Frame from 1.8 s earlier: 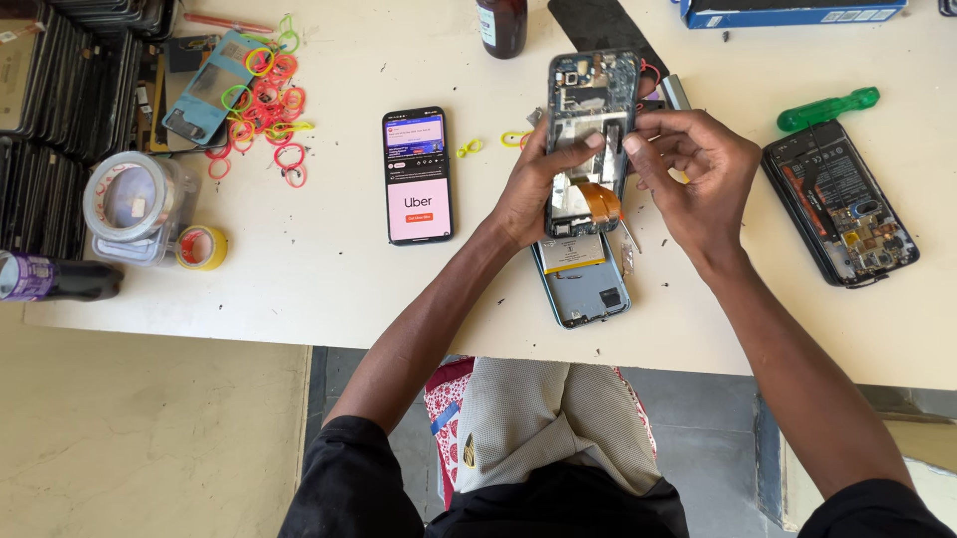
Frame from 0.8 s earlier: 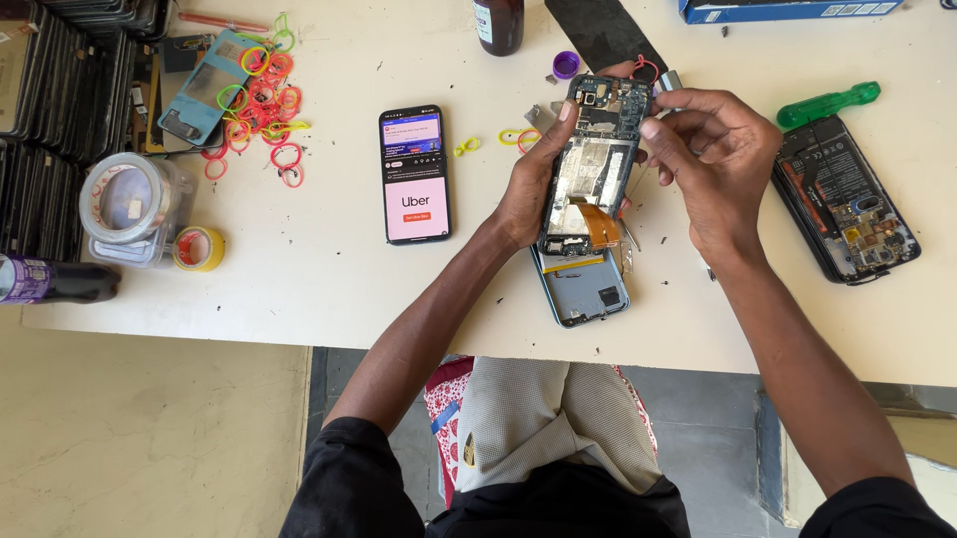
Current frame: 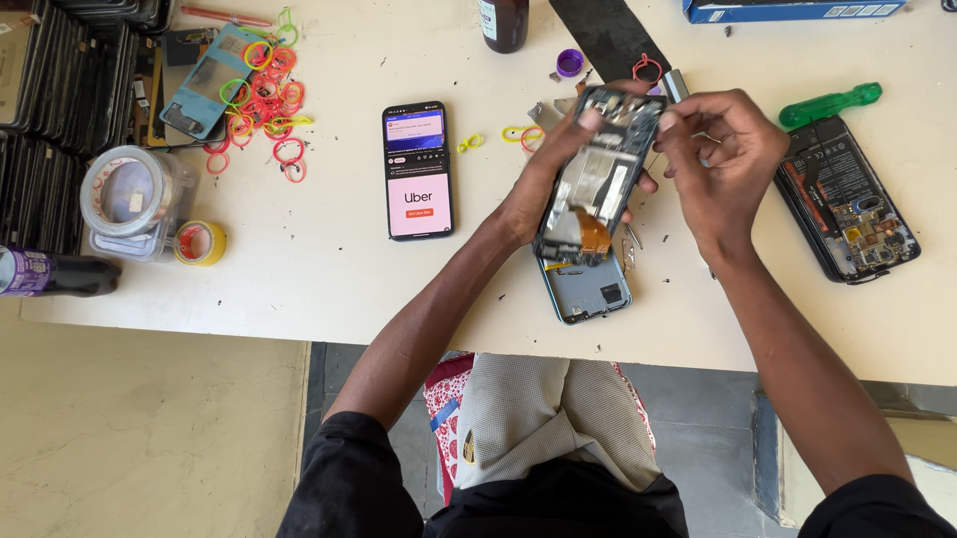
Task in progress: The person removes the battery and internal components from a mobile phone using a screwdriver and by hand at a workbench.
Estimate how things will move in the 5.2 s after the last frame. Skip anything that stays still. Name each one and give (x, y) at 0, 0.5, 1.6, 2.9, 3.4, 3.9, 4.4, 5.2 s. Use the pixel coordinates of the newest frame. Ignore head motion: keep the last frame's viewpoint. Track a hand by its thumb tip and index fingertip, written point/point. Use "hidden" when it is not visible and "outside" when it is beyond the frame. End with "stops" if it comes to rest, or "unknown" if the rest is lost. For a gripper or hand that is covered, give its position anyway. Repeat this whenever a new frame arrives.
opened phone chassis with orange flex cable: (600, 175) (590, 187) (562, 157) (536, 138) (569, 166) (581, 172) (590, 188) (528, 135)
small circuit board: hidden hidden hidden hidden hidden (628, 140) (646, 164) (565, 85)
thin black antenna cable: hidden hidden hidden hidden (723, 60) (763, 60) hidden hidden
left hand: (589, 112)/(636, 89) (617, 131)/(624, 100) (598, 143)/(585, 90) (548, 93)/(556, 76) (594, 134)/(595, 71) (619, 157)/(613, 84) (630, 180)/(637, 128) (548, 107)/(554, 87)
right hand: (664, 114)/(672, 119) (650, 125)/(656, 120) (619, 152)/(623, 155) (623, 147)/(630, 148) (666, 113)/(664, 115) (694, 99)/(693, 106) (658, 121)/(693, 113) (611, 194)/(607, 189)

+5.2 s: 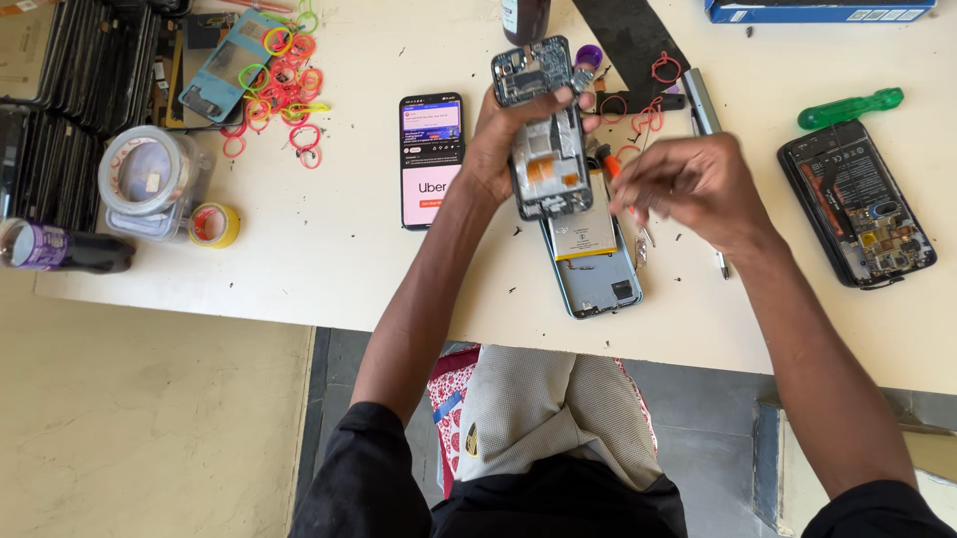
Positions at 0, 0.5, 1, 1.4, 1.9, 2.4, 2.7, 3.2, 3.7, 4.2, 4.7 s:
opened phone chassis with orange flex cable: (543, 129) (522, 117) (539, 127) (576, 153) (567, 149) (562, 146) (565, 148) stops
small circuit board: (582, 79) (545, 56) (574, 72) (625, 120) (647, 136) (664, 123) (669, 122) (660, 130) (634, 141) (613, 162) (613, 155)
thin black antenna cable: hidden (597, 224) (597, 262) stops
left hand: (564, 101)/(571, 81) (534, 80)/(544, 58) (560, 98)/(565, 78) (610, 143)/(619, 96) (589, 103)/(616, 95) (579, 89)/(603, 91) (581, 90)/(609, 97) (581, 92)/(611, 101) (560, 72)/(616, 101) (519, 55)/(601, 58) (524, 58)/(599, 60)
right hand: (624, 189)/(621, 184) (612, 260)/(607, 253) (618, 220)/(616, 220) (647, 139)/(646, 117) (663, 130)/(661, 116) (689, 123)/(691, 104) (694, 120)/(695, 109) (674, 132)/(671, 124) (653, 142)/(644, 139) (629, 158)/(622, 152) (633, 159)/(623, 147)

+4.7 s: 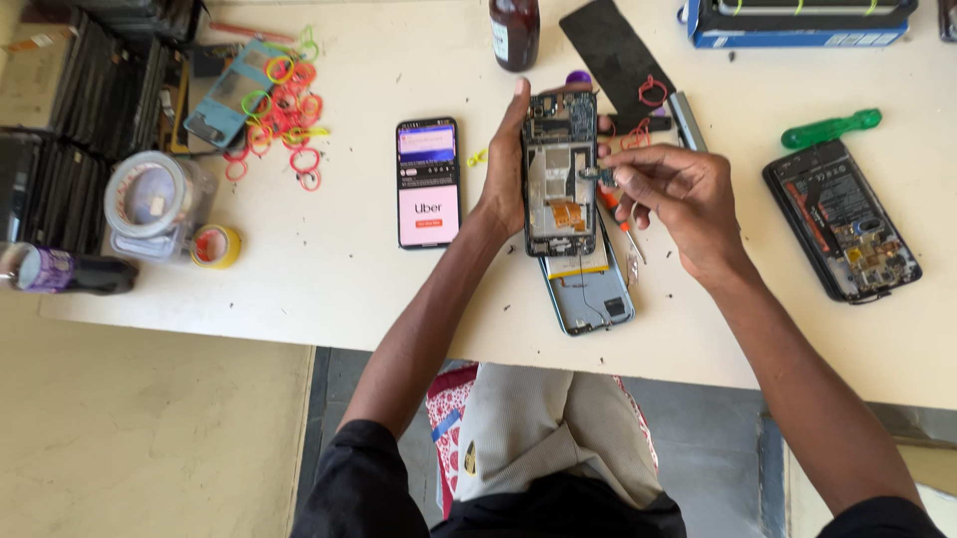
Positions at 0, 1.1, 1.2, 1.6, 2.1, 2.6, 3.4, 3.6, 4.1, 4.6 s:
opened phone chassis with orange flex cable: (561, 173) (523, 149) (524, 149) (527, 150) (550, 145) (581, 224) (573, 189) (565, 171) (568, 189) (569, 190)
orange and grey screwdriver: (624, 224) (624, 224) (624, 224) (624, 224) (624, 224) (624, 224) (624, 224) (624, 224) (608, 225) (692, 101)
small circuit board: (600, 175) (580, 292) stops
left hand: (515, 85)/(586, 86) (452, 79)/(523, 59) (456, 79)/(526, 62) (457, 79)/(532, 65) (458, 106)/(492, 53) (566, 120)/(642, 153) (589, 144)/(628, 91) (570, 121)/(594, 61) (550, 107)/(604, 94) (566, 140)/(607, 93)
right hand: (620, 179)/(610, 167) (594, 284)/(578, 276) (595, 284)/(579, 276) (595, 284)/(576, 270) (632, 175)/(608, 158) (658, 162)/(636, 160) (663, 137)/(654, 121) (624, 174)/(643, 171) (615, 218)/(639, 204) (708, 111)/(714, 79)

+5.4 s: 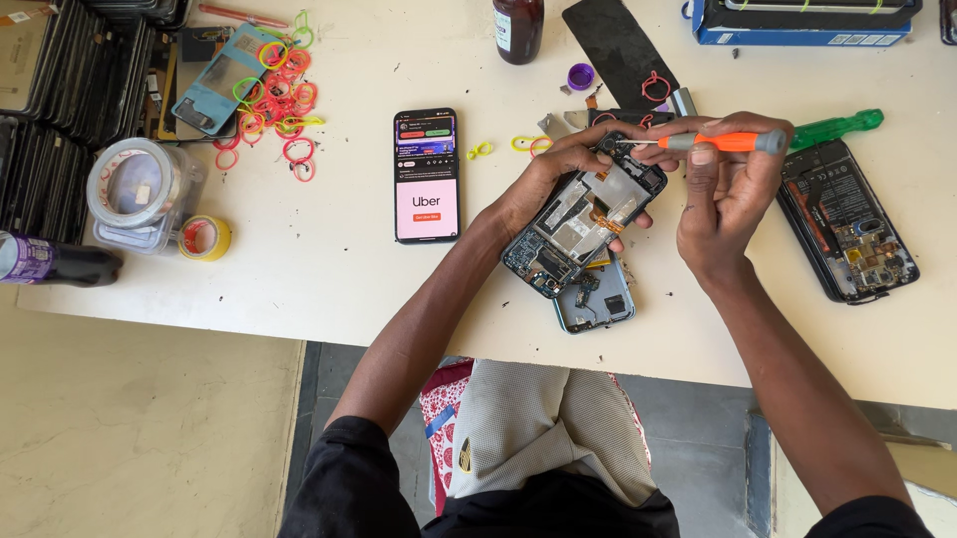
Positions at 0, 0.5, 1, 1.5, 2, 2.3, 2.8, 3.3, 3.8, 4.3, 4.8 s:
orange and grey screwdriver: (709, 142) (688, 156) (697, 138) (710, 129) (695, 152) (715, 129) (705, 131) (690, 132) (691, 133) (692, 131) (681, 143)
left hand: (598, 168)/(647, 136) (608, 161)/(646, 134) (600, 166)/(653, 141) (592, 166)/(648, 138) (594, 166)/(639, 145) (591, 151)/(649, 139) (591, 145)/(649, 143) (592, 138)/(645, 145) (588, 130)/(642, 150) (581, 121)/(648, 143) (595, 131)/(637, 155)
right hand: (699, 145)/(715, 140) (676, 162)/(693, 140) (698, 137)/(708, 129) (698, 129)/(705, 124) (666, 150)/(673, 147) (685, 127)/(691, 130) (693, 126)/(691, 122) (692, 124)/(689, 123) (688, 122)/(682, 118) (703, 117)/(705, 108) (681, 133)/(690, 132)

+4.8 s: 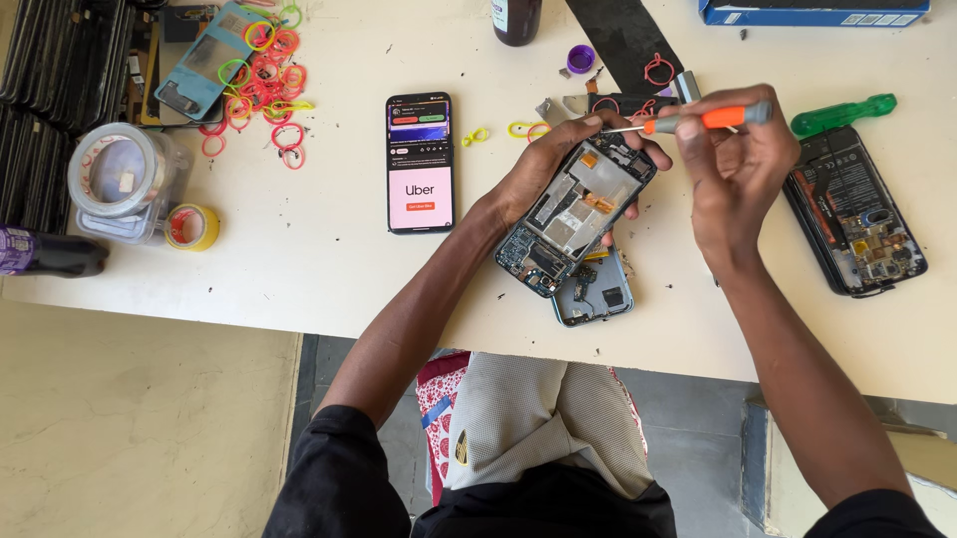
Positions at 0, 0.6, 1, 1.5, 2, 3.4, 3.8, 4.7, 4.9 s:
opened phone chassis with orange flex cable: (574, 211) (572, 212) (573, 210) (584, 214) (576, 221) (555, 173) (562, 179) (524, 146) (524, 145)
orange and grey screwdriver: (692, 121) (686, 109) (681, 108) (754, 113) (672, 159) (717, 128) (688, 128) (630, 178) (603, 223)
left hand: (594, 115)/(638, 139) (592, 109)/(636, 139) (588, 111)/(633, 138) (614, 121)/(652, 150) (618, 128)/(662, 113) (526, 58)/(604, 66) (548, 69)/(619, 95) (471, 40)/(557, 41) (469, 42)/(553, 42)
right hand: (683, 116)/(693, 115) (694, 106)/(694, 102) (687, 106)/(688, 101) (737, 106)/(730, 96) (618, 145)/(633, 140) (676, 132)/(677, 130) (649, 135)/(647, 135) (597, 203)/(600, 198) (581, 260)/(582, 242)

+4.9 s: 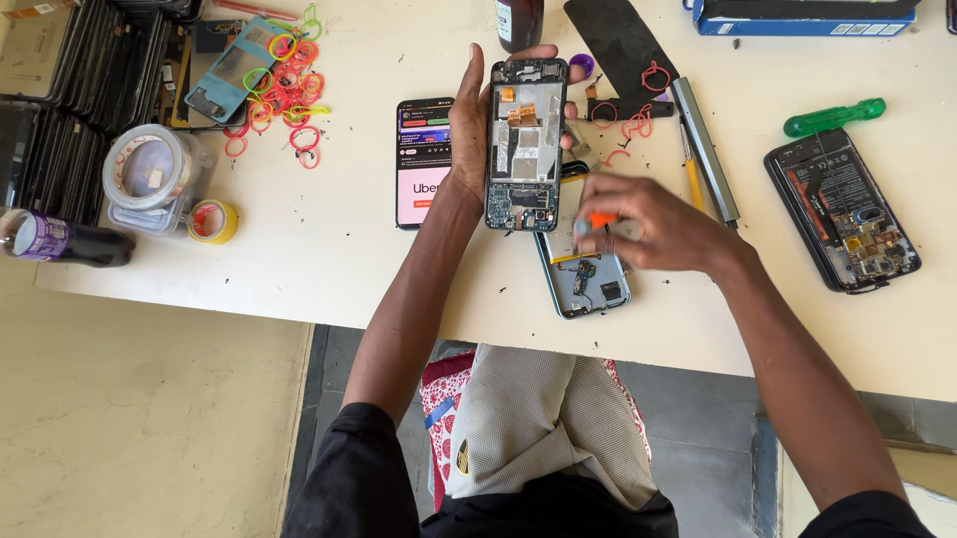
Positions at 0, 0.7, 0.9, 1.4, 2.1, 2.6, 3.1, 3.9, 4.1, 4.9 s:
opened phone chassis with orange flex cable: (526, 145) (547, 159) (561, 187) (561, 191) (561, 193) (565, 195) (565, 199) (566, 194) stops
orange and grey screwdriver: (601, 220) (687, 148) (751, 122) (706, 135) (698, 143) (701, 130) (711, 116) (716, 107) (714, 110) (673, 123)
left hand: (475, 50)/(552, 49) (526, 66)/(585, 71) (580, 124)/(606, 107) (588, 134)/(607, 112) (586, 123)/(608, 114) (597, 138)/(611, 122) (603, 144)/(616, 134) (607, 145)/(622, 99) (609, 145)/(617, 105) (613, 143)/(614, 105)
right hand: (579, 254)/(581, 238) (655, 154)/(650, 173) (761, 110)/(713, 114) (650, 137)/(677, 129) (645, 139)/(664, 137) (646, 136)/(669, 122) (657, 129)/(670, 114) (671, 118)/(677, 111) (668, 121)/(674, 113) (633, 144)/(636, 131)

